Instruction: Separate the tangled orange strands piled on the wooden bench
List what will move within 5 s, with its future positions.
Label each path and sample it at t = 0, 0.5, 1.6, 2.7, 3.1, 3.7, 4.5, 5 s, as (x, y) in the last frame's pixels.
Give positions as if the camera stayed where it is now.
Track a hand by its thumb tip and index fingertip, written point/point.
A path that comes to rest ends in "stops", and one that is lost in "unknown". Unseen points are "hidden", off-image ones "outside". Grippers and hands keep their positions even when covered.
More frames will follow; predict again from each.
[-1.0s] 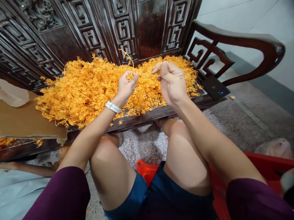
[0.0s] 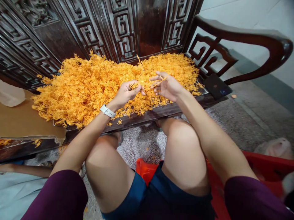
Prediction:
orange branching strand: (140, 82) (138, 89) (144, 99) (139, 106) (141, 100) (140, 97) (141, 91) (143, 89)
left hand: (145, 85)/(142, 91) (148, 91)/(138, 93) (157, 101)/(143, 105) (151, 90)/(148, 95) (148, 93)/(147, 79) (147, 89)/(144, 78) (148, 89)/(143, 82) (140, 79)/(140, 81)
right hand: (155, 71)/(152, 80) (141, 93)/(145, 91) (159, 96)/(157, 95) (169, 76)/(170, 76) (158, 76)/(162, 79) (147, 92)/(152, 89) (144, 96)/(148, 86) (151, 86)/(154, 84)

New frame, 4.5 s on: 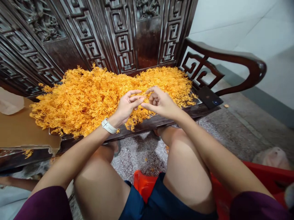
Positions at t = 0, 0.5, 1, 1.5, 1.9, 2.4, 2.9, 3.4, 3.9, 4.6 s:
orange branching strand: (139, 101) (141, 99) (140, 58) (137, 55) (139, 54) (143, 49) (146, 68) (135, 55) (151, 75) (140, 69)
left hand: (146, 99)/(141, 92) (138, 90)/(138, 92) (134, 55)/(135, 56) (128, 47)/(130, 50) (135, 47)/(136, 50) (140, 53)/(140, 50) (149, 54)/(146, 58) (147, 64)/(143, 65) (153, 78)/(150, 77) (146, 64)/(142, 67)
right hand: (142, 106)/(145, 96) (148, 96)/(151, 95) (144, 106)/(147, 105) (166, 79)/(167, 76) (160, 70)/(161, 69) (142, 82)/(141, 81) (148, 75)/(151, 78) (149, 72)/(152, 78) (153, 70)/(157, 76) (164, 77)/(165, 80)

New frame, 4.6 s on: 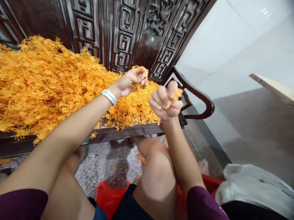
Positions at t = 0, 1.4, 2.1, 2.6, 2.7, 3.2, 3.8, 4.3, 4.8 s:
orange branching strand: (142, 76) (146, 80) (146, 83) (145, 83) (146, 84) (153, 84) (162, 82) (143, 66) (142, 67)
left hand: (148, 75)/(144, 76) (153, 86)/(152, 84) (148, 87)/(145, 87) (150, 83)/(148, 79) (155, 80)/(150, 79) (158, 82)/(158, 79) (167, 77)/(166, 74) (174, 80)/(167, 85) (165, 83)/(152, 88)
right hand: (170, 97)/(164, 98) (149, 87)/(150, 85) (146, 90)/(147, 91) (151, 90)/(148, 90) (154, 90)/(150, 90) (164, 92)/(159, 91) (172, 88)/(168, 89) (172, 89)/(168, 91) (162, 87)/(161, 89)

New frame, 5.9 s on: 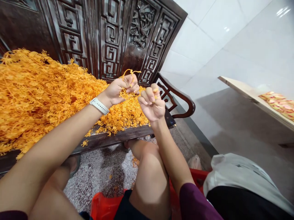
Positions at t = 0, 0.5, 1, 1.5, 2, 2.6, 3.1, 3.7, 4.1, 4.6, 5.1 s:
orange branching strand: (129, 78) (122, 77) (127, 80) (130, 84) (132, 84) (136, 83) (135, 84) (120, 73) (127, 81) (126, 82) (122, 77)
left hand: (140, 86)/(132, 89) (132, 69)/(132, 77) (142, 84)/(137, 87) (142, 93)/(134, 92) (144, 89)/(137, 94) (141, 86)/(138, 90) (138, 91)/(136, 89) (130, 76)/(128, 77) (136, 83)/(133, 85) (131, 86)/(130, 84) (129, 76)/(129, 75)
right hand: (150, 95)/(154, 95) (154, 89)/(144, 90) (141, 88)/(142, 91) (142, 87)/(142, 91) (143, 88)/(143, 93) (145, 86)/(144, 93) (143, 87)/(144, 93) (150, 91)/(148, 91) (139, 89)/(140, 88) (131, 102)/(132, 103) (145, 94)/(144, 94)

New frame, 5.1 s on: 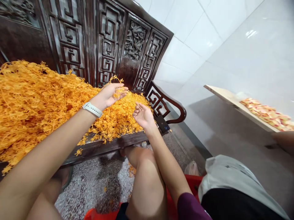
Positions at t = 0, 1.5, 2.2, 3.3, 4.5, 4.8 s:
orange branching strand: (117, 86) (130, 100) (123, 94) (124, 94) (127, 99) (131, 101)
left hand: (124, 85)/(123, 84) (135, 103)/(133, 101) (126, 101)/(125, 97) (126, 104)/(132, 94) (134, 101)/(133, 99) (137, 106)/(138, 104)
right hand: (139, 101)/(138, 101) (136, 94)/(134, 105) (132, 96)/(136, 109) (129, 101)/(130, 98) (132, 94)/(131, 99) (137, 95)/(134, 104)

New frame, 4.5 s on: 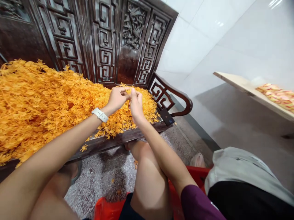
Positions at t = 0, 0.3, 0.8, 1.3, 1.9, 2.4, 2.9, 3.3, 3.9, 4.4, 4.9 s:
orange branching strand: (127, 92) (132, 94) (136, 93) (133, 96) (123, 88) (130, 80) (128, 103) (127, 100) (174, 134) hidden hidden
orange leafy sprig: hidden hidden hidden hidden hidden hidden hidden hidden hidden (107, 97) (111, 79)
left hand: (135, 94)/(134, 92) (138, 99)/(140, 97) (139, 93)/(135, 98) (136, 94)/(132, 100) (126, 72)/(124, 85) (130, 90)/(125, 95) (137, 111)/(136, 114) (131, 115)/(126, 107) (117, 98)/(115, 96) (106, 98)/(106, 96) (116, 73)/(114, 73)
right hand: (132, 86)/(132, 92) (138, 87)/(136, 97) (143, 86)/(140, 95) (136, 86)/(136, 96) (145, 82)/(143, 94) (150, 93)/(145, 97) (141, 89)/(129, 96) (140, 97)/(126, 101) (172, 139)/(173, 143) (138, 123)/(137, 122) (146, 111)/(148, 116)

